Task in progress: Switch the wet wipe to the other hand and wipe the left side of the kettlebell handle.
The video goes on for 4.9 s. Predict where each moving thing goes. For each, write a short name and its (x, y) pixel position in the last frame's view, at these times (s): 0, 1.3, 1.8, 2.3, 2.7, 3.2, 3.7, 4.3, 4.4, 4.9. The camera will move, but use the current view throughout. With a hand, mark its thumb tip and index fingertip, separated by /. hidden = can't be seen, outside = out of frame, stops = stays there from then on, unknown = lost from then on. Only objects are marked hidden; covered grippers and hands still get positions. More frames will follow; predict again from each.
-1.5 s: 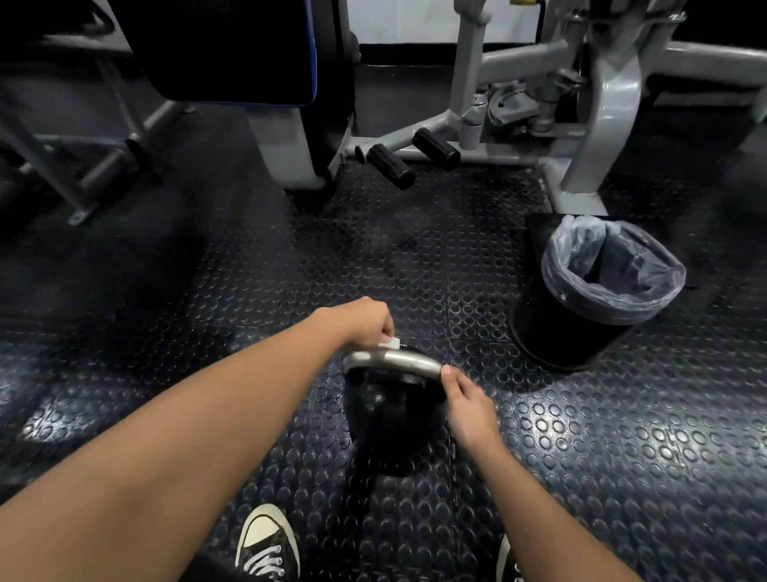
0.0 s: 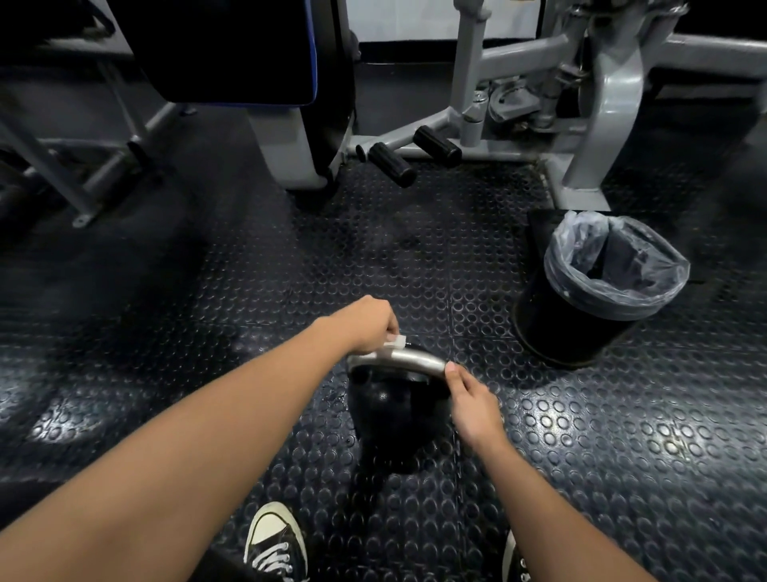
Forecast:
white wet wipe: (397, 342) (384, 343) (401, 348) (383, 343) (401, 347) (396, 347) (397, 347) (395, 356) (376, 342) (389, 354)
left hand: (390, 331)/(394, 334) (361, 347)/(375, 334) (391, 368)/(401, 340) (354, 357)/(373, 320) (374, 359)/(395, 324) (370, 356)/(387, 319) (375, 357)/(388, 323) (383, 372)/(390, 344) (369, 357)/(374, 340) (387, 372)/(391, 354)

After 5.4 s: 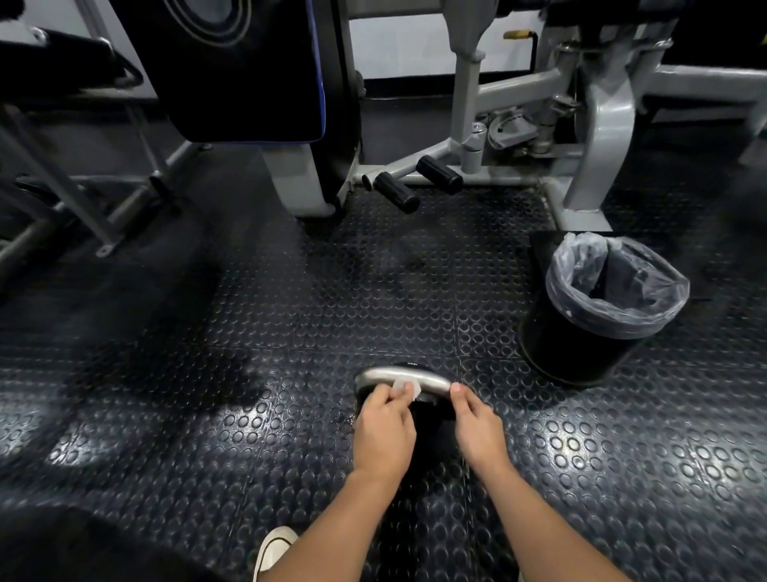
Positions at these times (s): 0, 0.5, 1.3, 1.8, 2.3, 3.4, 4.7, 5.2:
white wet wipe: (407, 389) (384, 374) (396, 397) (409, 393) (419, 405) (411, 403) (410, 406) (402, 401)
left hand: (404, 401)/(409, 382) (384, 391)/(387, 374) (386, 387)/(387, 384) (392, 387)/(392, 388) (411, 400)/(410, 395) (404, 403)/(407, 395) (400, 410)/(410, 403) (396, 406)/(399, 389)

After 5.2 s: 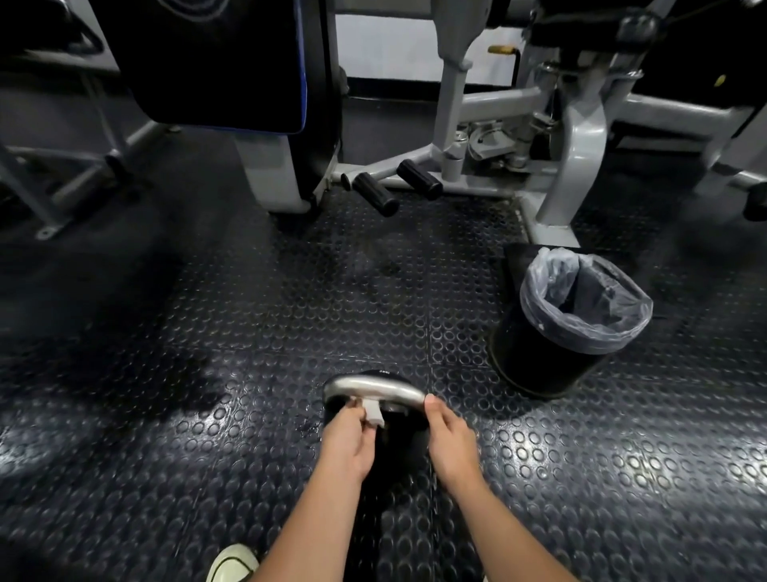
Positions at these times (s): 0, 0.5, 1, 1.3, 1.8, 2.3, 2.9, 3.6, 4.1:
white wet wipe: (373, 412) (387, 418) (379, 414) (385, 417) (377, 413) (374, 413) (387, 418) stops
left hand: (366, 416)/(370, 398) (374, 422)/(379, 409) (367, 418)/(370, 405) (375, 425)/(380, 410) (367, 418)/(375, 402) (367, 417)/(373, 397) (376, 419)/(385, 406) stops

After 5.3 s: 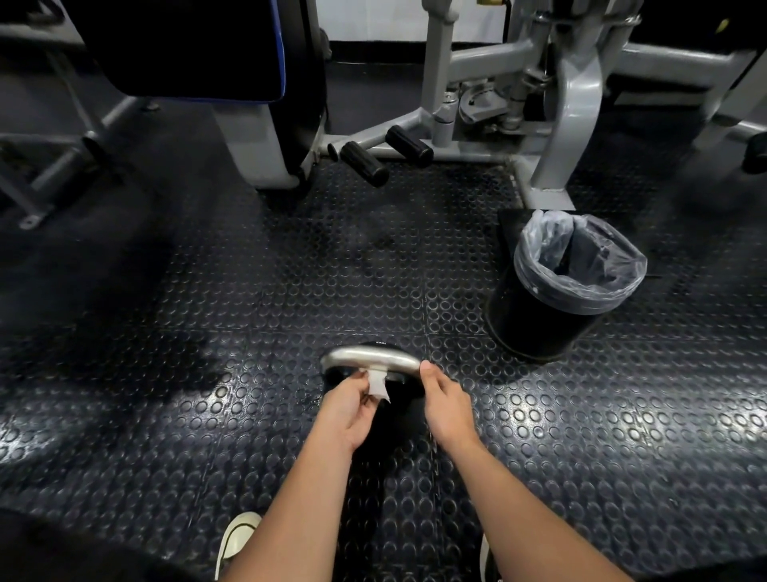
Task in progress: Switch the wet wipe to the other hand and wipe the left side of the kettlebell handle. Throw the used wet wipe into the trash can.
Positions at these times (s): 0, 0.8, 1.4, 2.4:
white wet wipe: (378, 384) (386, 392) (396, 362) (487, 264)
left hand: (370, 382)/(377, 369) (378, 396)/(389, 382) (378, 346)/(379, 338) (468, 257)/(468, 245)
right hand: (429, 362)/(420, 363) (426, 362)/(424, 365) (416, 350)/(413, 362) (499, 263)/(507, 253)

